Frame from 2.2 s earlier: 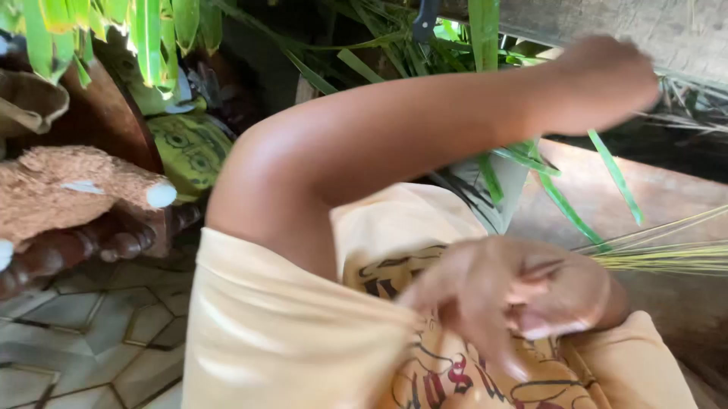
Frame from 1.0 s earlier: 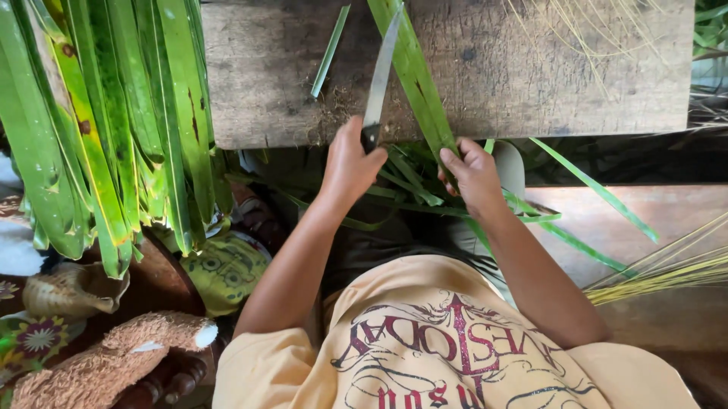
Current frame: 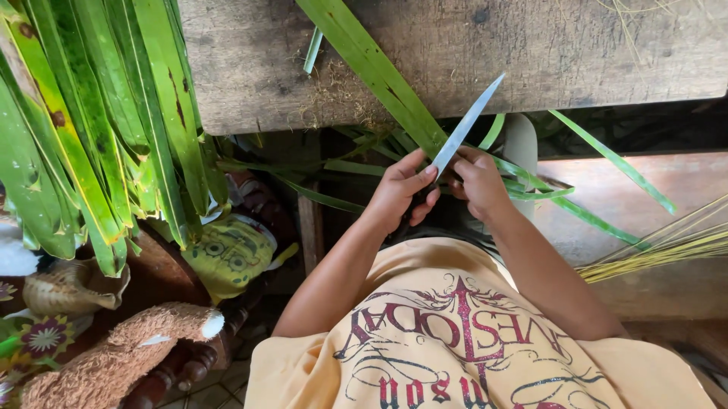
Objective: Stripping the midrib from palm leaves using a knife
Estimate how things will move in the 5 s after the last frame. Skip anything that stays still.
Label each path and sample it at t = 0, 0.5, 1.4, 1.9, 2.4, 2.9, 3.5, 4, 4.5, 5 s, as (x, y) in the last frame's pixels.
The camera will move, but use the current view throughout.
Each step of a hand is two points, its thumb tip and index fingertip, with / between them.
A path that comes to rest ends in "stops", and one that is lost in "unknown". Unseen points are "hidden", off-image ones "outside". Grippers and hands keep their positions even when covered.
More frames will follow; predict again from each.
black-handled knife: (446, 153) (437, 157) (415, 129) (379, 123) (405, 139) (407, 147) (403, 137) (416, 146) (391, 138) (402, 145)
green palm leaf with midrib: (375, 70) (359, 75) (362, 74) (319, 74) (344, 87) (351, 86) (343, 85) (341, 95) (337, 102) (360, 101)
left hand: (433, 169)/(436, 146) (418, 175)/(431, 148) (400, 156)/(400, 131) (379, 147)/(377, 128) (399, 160)/(390, 137) (403, 161)/(394, 131) (406, 156)/(396, 131) (416, 168)/(404, 142) (399, 158)/(385, 136) (409, 162)/(395, 137)
right hand: (448, 156)/(444, 161) (443, 153)/(443, 166) (442, 168)/(438, 189) (445, 186)/(443, 209) (418, 157)/(417, 160) (418, 147)/(415, 146) (438, 145)/(432, 141) (425, 140)/(419, 134) (437, 145)/(430, 139) (423, 146)/(415, 137)

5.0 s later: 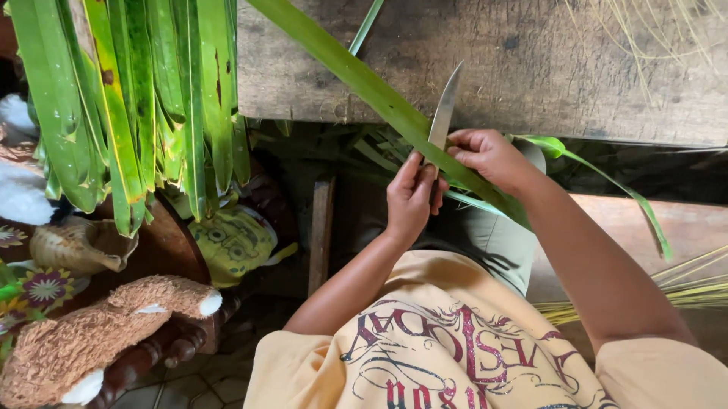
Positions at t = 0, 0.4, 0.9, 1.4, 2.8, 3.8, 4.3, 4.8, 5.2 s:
black-handled knife: (436, 145) (422, 138) (428, 135) (429, 116) (421, 140) (431, 143) (412, 131) (425, 137) (436, 150)
green palm leaf with midrib: (392, 109) (382, 111) (379, 93) (380, 76) (395, 121) (413, 128) (417, 144) (428, 153) (435, 159)
left hand: (429, 172)/(419, 147) (422, 164)/(411, 141) (425, 156)/(416, 133) (423, 137)/(415, 112) (420, 164)/(409, 141) (425, 163)/(427, 147) (408, 151)/(414, 148) (419, 160)/(425, 159) (426, 170)/(422, 141)
right hand: (445, 158)/(439, 149) (452, 159)/(444, 150) (434, 142)/(428, 140) (438, 120)/(434, 112) (453, 157)/(448, 149) (437, 160)/(432, 150) (454, 164)/(447, 161) (446, 159)/(439, 152) (433, 157)/(435, 156)

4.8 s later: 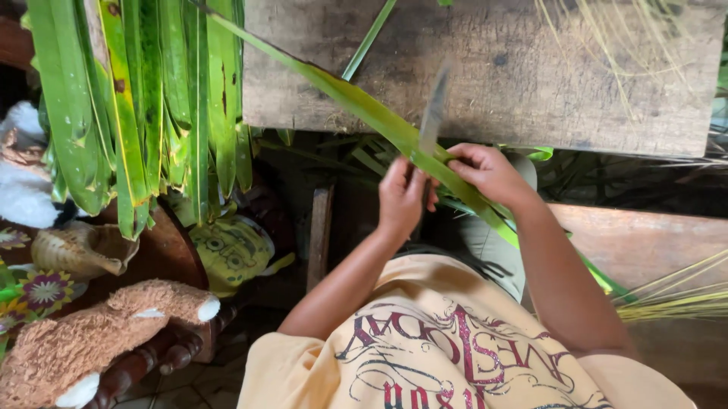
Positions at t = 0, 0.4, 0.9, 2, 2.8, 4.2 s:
black-handled knife: (427, 145) (438, 158) (399, 135) (374, 133) (371, 173) (439, 168)
green palm leaf with midrib: (430, 161) (437, 167) (446, 178) (444, 185) (445, 168) (441, 145)
left hand: (421, 167)/(427, 167) (428, 178)/(424, 150) (396, 158)/(404, 154) (374, 159)/(378, 145) (377, 185)/(357, 165) (431, 178)/(426, 140)
right hand: (447, 167)/(440, 160) (435, 165)/(437, 163) (457, 180)/(451, 178) (433, 178)/(426, 174) (409, 143)/(414, 135) (441, 160)/(438, 159)

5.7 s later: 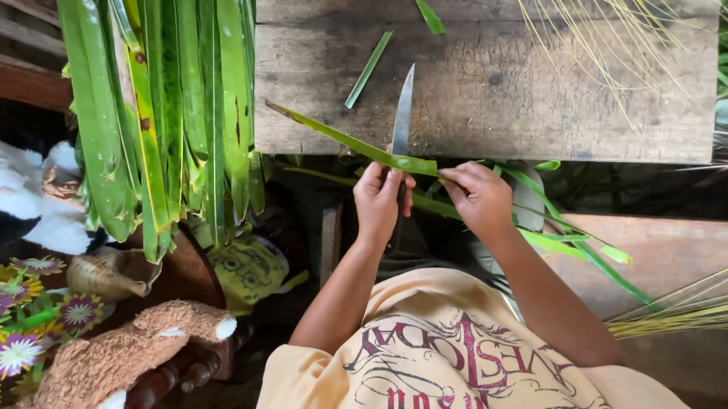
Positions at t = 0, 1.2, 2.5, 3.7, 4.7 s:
black-handled knife: (399, 151) (400, 152) (402, 145) (388, 148) (434, 176)
green palm leaf with midrib: (438, 173) (441, 185) (446, 181) (474, 194) (473, 197)
left hand: (398, 169)/(403, 164) (400, 171)/(408, 177) (400, 168)/(408, 168) (386, 169)/(373, 137) (426, 192)/(414, 154)
right hand: (443, 179)/(439, 172) (446, 193)/(433, 179) (427, 175)/(415, 166) (436, 165)/(433, 160) (447, 177)/(446, 173)

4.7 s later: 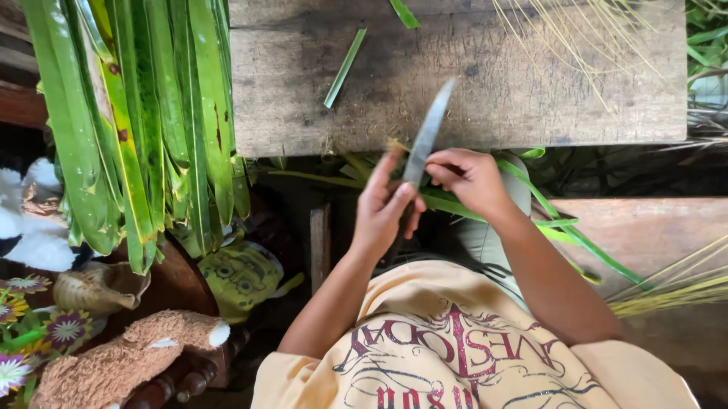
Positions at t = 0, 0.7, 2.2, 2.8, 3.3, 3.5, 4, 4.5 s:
black-handled knife: (414, 168) (409, 161) (385, 157) (424, 185) (426, 182) (423, 177) (422, 170) (386, 149)
green palm leaf with midrib: (455, 187) (443, 181) (418, 163) (384, 140) (393, 142) (380, 139) (373, 132) (364, 149)
left hand: (406, 185)/(393, 148) (404, 179)/(399, 149) (382, 173)/(376, 153) (417, 192)/(413, 164) (421, 190)/(418, 159) (419, 184)/(416, 158) (416, 180)/(411, 157) (384, 163)/(389, 154)
right hand: (428, 169)/(427, 165) (423, 181)/(419, 172) (438, 187)/(440, 190) (432, 176)/(430, 179) (442, 175)/(442, 173) (439, 172)/(437, 170) (431, 167)/(432, 169) (424, 172)/(424, 168)

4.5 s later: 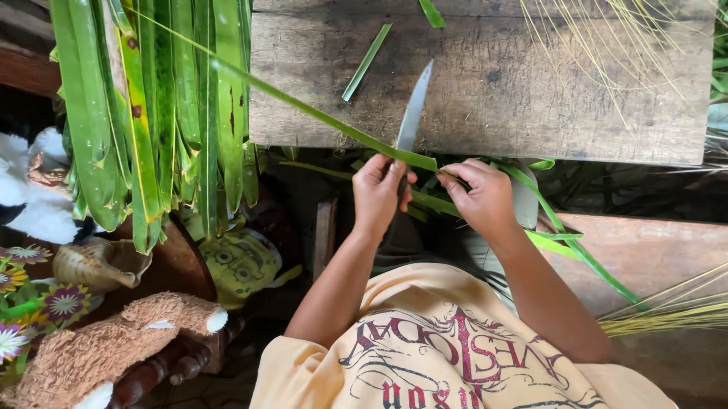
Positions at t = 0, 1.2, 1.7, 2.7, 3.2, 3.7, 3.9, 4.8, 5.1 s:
black-handled knife: (403, 149) (421, 157) (458, 166) (425, 152) (418, 148) (390, 133) (414, 144) (344, 149) (387, 166)
green palm leaf with midrib: (381, 148) (387, 147) (431, 140) (403, 142) (399, 145) (390, 142) (402, 146) (420, 156) (411, 144)
left hand: (399, 163)/(405, 155) (414, 172)/(419, 170) (449, 184)/(448, 159) (419, 172)/(416, 148) (411, 168)/(405, 145) (391, 159)/(384, 139) (409, 169)/(402, 147) (350, 162)/(341, 142) (385, 180)/(363, 152)
right hand: (441, 176)/(440, 172) (443, 174)/(436, 165) (463, 172)/(460, 175) (437, 166)/(432, 158) (438, 168)/(434, 166) (440, 175)/(435, 166) (430, 163)/(424, 154) (455, 167)/(449, 163) (439, 161)/(426, 153)

